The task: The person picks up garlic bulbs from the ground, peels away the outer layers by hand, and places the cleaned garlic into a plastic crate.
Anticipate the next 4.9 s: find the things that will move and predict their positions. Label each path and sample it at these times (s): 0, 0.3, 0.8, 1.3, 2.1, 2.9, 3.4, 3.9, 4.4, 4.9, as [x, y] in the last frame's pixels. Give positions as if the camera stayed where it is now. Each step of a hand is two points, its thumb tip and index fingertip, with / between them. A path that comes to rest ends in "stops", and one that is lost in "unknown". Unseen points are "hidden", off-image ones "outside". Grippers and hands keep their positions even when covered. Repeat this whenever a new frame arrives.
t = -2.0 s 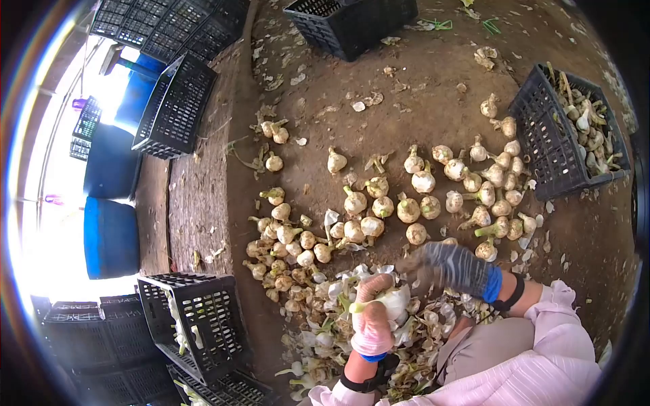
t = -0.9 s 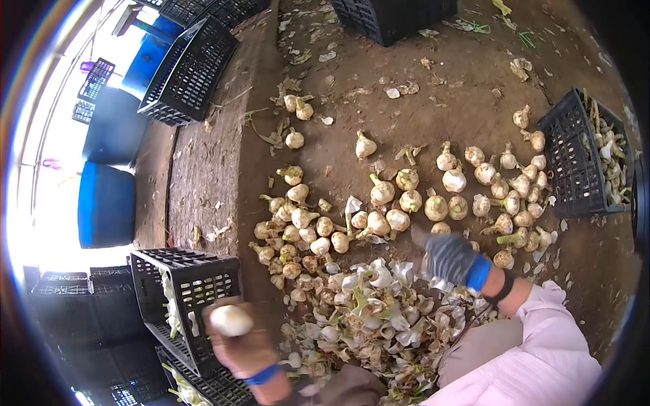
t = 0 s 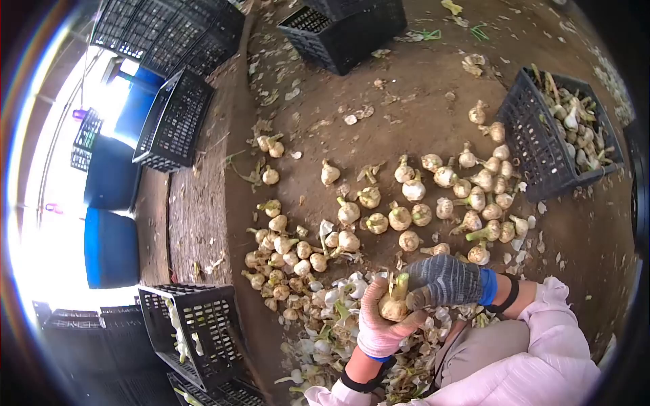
garlic bulb: [394, 306] [408, 309] [399, 311] [399, 312] [387, 293] [386, 303] [386, 300] [375, 287] [386, 303] [384, 306]
left hand: [421, 316]/[385, 283] [420, 317]/[402, 284] [419, 311]/[394, 288] [387, 329]/[396, 288] [371, 305]/[392, 282] [416, 307]/[370, 286] [360, 298]/[394, 293] [374, 294]/[371, 276] [407, 320]/[376, 283] [386, 299]/[373, 283]
right hand: [408, 308]/[391, 286] [424, 308]/[408, 287] [411, 314]/[394, 293] [421, 304]/[401, 297] [413, 289]/[397, 276] [404, 310]/[396, 295] [411, 304]/[400, 292] [413, 287]/[399, 280] [401, 300]/[400, 296] [402, 297]/[398, 287]

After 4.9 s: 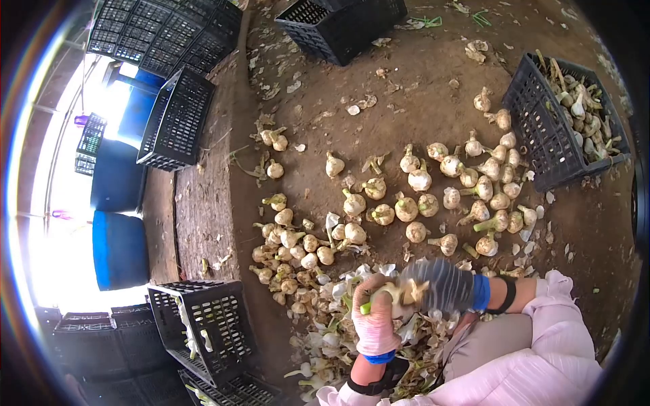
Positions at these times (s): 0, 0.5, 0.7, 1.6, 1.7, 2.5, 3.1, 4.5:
garlic bulb: [389, 300] [392, 303] [384, 306] [389, 301] [389, 304] [376, 302] [370, 308] hidden
left hand: [391, 294]/[378, 277] [368, 292]/[383, 277] [355, 298]/[379, 281] [373, 294]/[376, 276] [378, 297]/[379, 279] [366, 303]/[371, 279] [360, 317]/[368, 291] [234, 322]/[228, 308]
right hand: [407, 292]/[404, 281] [409, 298]/[400, 283] [404, 300]/[398, 285] [399, 295]/[399, 279] [392, 304]/[395, 289] [393, 291]/[392, 284] [382, 311]/[380, 299] [406, 211]/[408, 196]

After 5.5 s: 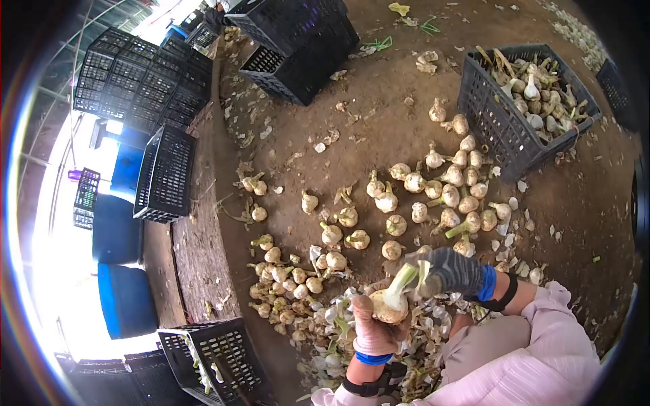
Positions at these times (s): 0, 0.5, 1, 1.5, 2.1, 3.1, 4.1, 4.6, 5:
garlic bulb: [389, 303] [384, 296] [380, 286] [379, 310] [378, 311] [366, 301] [313, 340] [288, 357] [292, 359]
left hand: [351, 300]/[394, 283] [399, 295]/[363, 276] [405, 305]/[371, 279] [359, 311]/[374, 288] [363, 311]/[370, 288] [342, 300]/[352, 285] [311, 349]/[300, 337] [277, 365]/[279, 353] [287, 365]/[282, 355]
right hand: [411, 296]/[401, 278] [408, 299]/[402, 287] [402, 297]/[394, 276] [397, 311]/[402, 288] [388, 306]/[391, 304] [396, 270]/[395, 256] [322, 335]/[322, 323] [334, 341]/[324, 337] [286, 360]/[311, 361]

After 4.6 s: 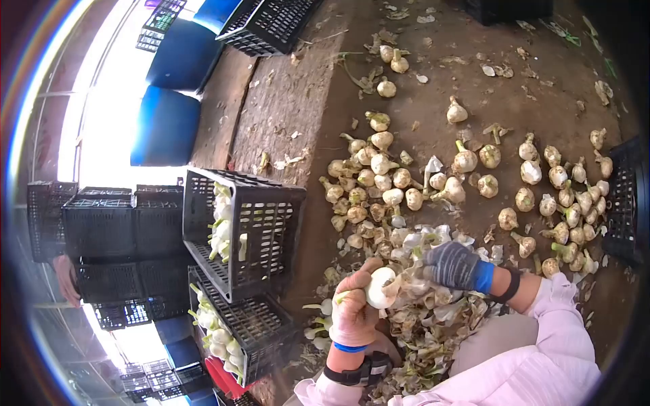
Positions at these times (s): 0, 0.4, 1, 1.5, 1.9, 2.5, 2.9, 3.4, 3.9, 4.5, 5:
garlic bulb: [382, 288] [390, 295] [391, 310] [239, 340] hidden hidden hidden hidden hidden hidden hidden
garlic bulb: [559, 177] [559, 177] [559, 177] [559, 177] [559, 177] [559, 174] [549, 265] [531, 283] [542, 286] [524, 281] [517, 295]
left hand: [364, 294]/[372, 277] [380, 301]/[381, 285] [380, 300]/[385, 283] [239, 322]/[243, 307] unknown
right hand: [425, 285]/[415, 273] [393, 299]/[404, 305] [409, 301]/[397, 286] [425, 343]/[421, 337] unknown

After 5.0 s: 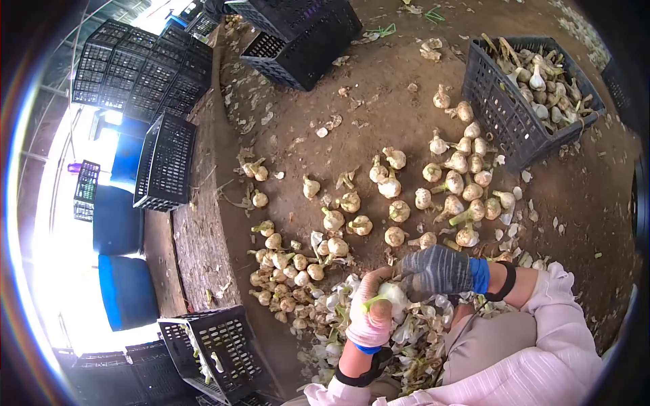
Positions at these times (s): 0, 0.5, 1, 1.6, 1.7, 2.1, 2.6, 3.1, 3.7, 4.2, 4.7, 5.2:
garlic bulb: [391, 299] [393, 297] [398, 303] [393, 303] [390, 300] [399, 297] [389, 282] [359, 290] [179, 349] hidden hidden hidden
garlic bulb: [361, 225] [361, 225] [361, 225] [361, 225] [361, 225] [361, 225] [361, 225] [361, 225] [360, 227] [374, 286] [390, 282] [389, 289]
left hand: [380, 306]/[389, 271] [391, 309]/[386, 272] [408, 320]/[398, 274] [376, 314]/[391, 273] [371, 310]/[388, 270] [385, 312]/[394, 273] [362, 273]/[389, 266] [351, 296]/[341, 267] [170, 352]/[182, 342] [397, 288]/[352, 265] [401, 289]/[384, 262] [394, 294]/[388, 269]
right hand: [405, 298]/[399, 277] [407, 289]/[406, 282] [404, 301]/[400, 282] [415, 280]/[412, 262] [411, 287]/[409, 269] [413, 279]/[410, 275] [413, 265]/[405, 266] [379, 302]/[373, 281] [354, 228]/[359, 214] [379, 276]/[367, 273] [411, 292]/[405, 276] [409, 290]/[407, 282]

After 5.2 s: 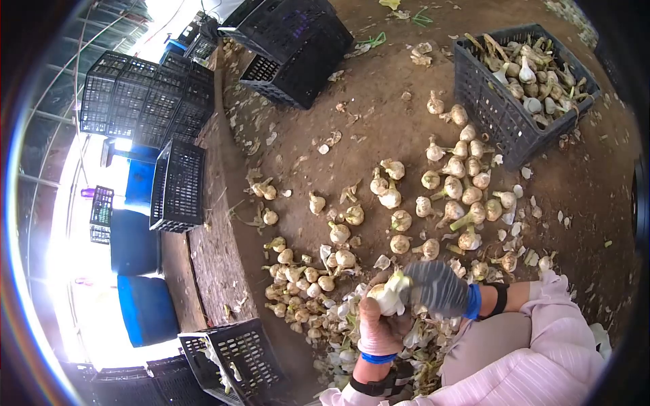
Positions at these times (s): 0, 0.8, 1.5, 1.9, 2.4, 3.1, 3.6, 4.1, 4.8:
garlic bulb: [385, 297] [368, 291] [396, 311] [379, 283] [379, 309] [383, 317] stops
left hand: [385, 303]/[382, 279] [360, 299]/[376, 274] [414, 325]/[395, 286] [380, 295]/[374, 268] [352, 322]/[376, 284] [393, 310]/[388, 293] [370, 313]/[389, 291] [361, 320]/[385, 299] [372, 311]/[361, 281]
right hand: [401, 298]/[399, 291] [423, 308]/[411, 300] [419, 309]/[410, 300] [402, 310]/[391, 291] [388, 318]/[383, 300] [396, 296]/[388, 278] [401, 307]/[392, 293] [397, 312]/[403, 316] [396, 313]/[390, 300]

